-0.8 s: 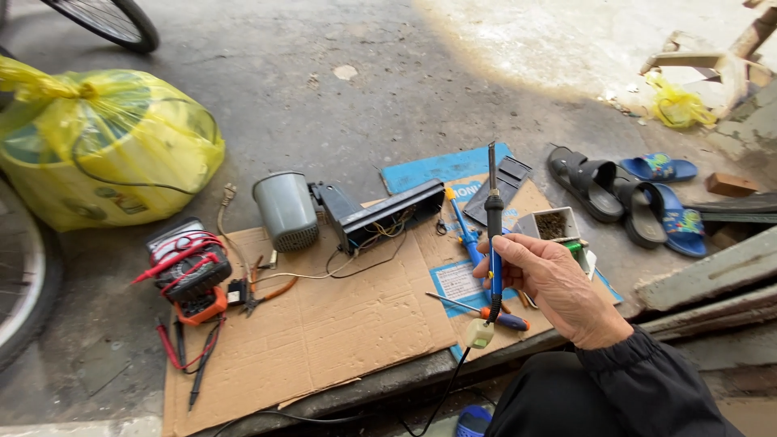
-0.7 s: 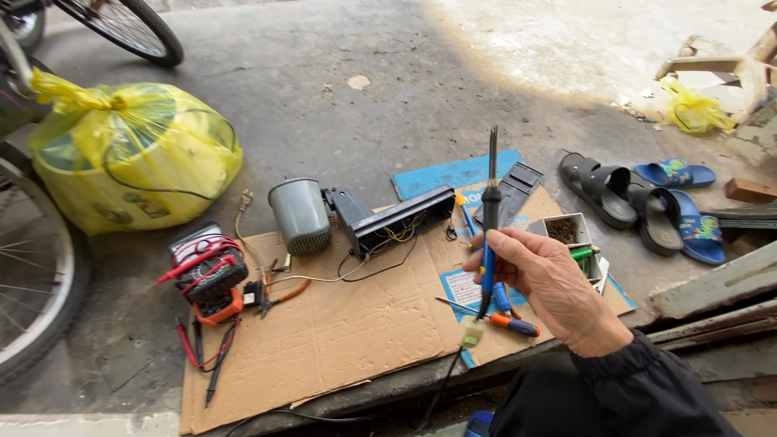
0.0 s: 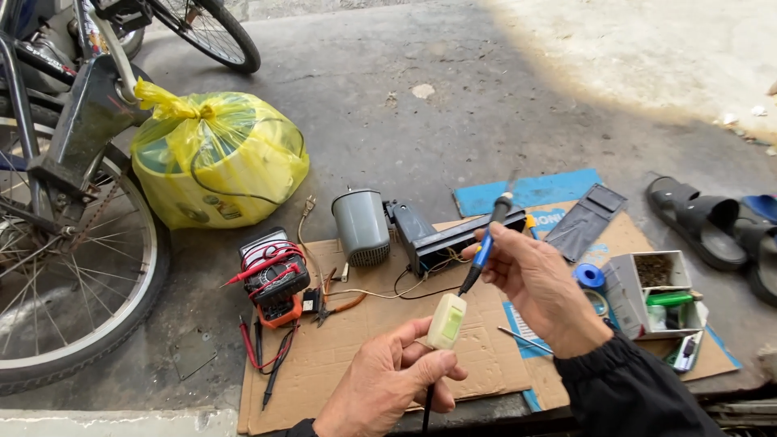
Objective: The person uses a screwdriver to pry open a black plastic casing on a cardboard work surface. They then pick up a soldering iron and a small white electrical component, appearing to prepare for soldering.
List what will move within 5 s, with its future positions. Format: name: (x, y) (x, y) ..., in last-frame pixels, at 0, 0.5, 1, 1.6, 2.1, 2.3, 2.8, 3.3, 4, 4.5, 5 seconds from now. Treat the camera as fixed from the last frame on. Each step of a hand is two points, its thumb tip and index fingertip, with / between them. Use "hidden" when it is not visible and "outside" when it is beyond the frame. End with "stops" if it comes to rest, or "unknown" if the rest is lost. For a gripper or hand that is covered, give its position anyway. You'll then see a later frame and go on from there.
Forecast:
blue and black soldering iron: (493, 228) (506, 211) (498, 228) (494, 232) (488, 239) (491, 241) (498, 246) (502, 249) (496, 252) (490, 251) (473, 263)
small white inline switch with green rocker: (447, 322) (434, 299) (424, 304) (417, 308) (402, 324) (402, 322) (401, 320) (399, 319) (391, 329) (394, 332) (403, 356)
left hand: (452, 353)/(455, 321) (437, 322)/(445, 321) (432, 326)/(430, 306) (423, 316)/(427, 311) (421, 331)/(414, 316) (416, 334)/(415, 312) (408, 332)/(410, 303) (402, 334)/(406, 300) (398, 345)/(401, 305) (402, 352)/(404, 309) (422, 379)/(416, 322)
right hand: (492, 222)/(478, 236) (493, 221)/(494, 229) (482, 234)/(484, 245) (476, 240)/(478, 253) (473, 250)/(471, 256) (478, 254)/(471, 254) (478, 255)/(473, 252) (478, 257)/(469, 254) (466, 265)/(462, 258) (461, 265)/(460, 261) (447, 273)/(444, 282)

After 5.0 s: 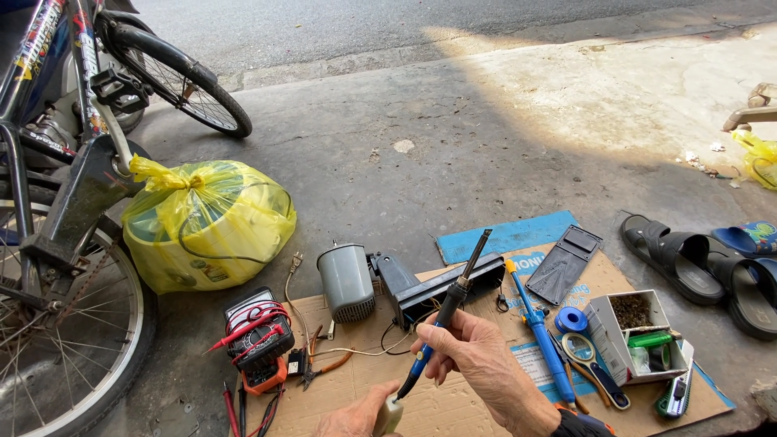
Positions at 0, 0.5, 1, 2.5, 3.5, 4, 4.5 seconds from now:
blue and black soldering iron: (444, 316) (442, 318) (441, 316) (447, 297) stops
small white inline switch with green rocker: (388, 415) (392, 416) (392, 415) (413, 402) (413, 408) (417, 408) (421, 409)
left hand: outside/(401, 378) outside/(402, 388) (418, 436)/(404, 386) (426, 425)/(434, 381) (415, 380)/(435, 388) (408, 378)/(433, 387) (430, 414)/(431, 385)
right hand: (420, 327)/(419, 336) (420, 324)/(417, 340) (419, 322)/(417, 336) (432, 300)/(438, 312) stops

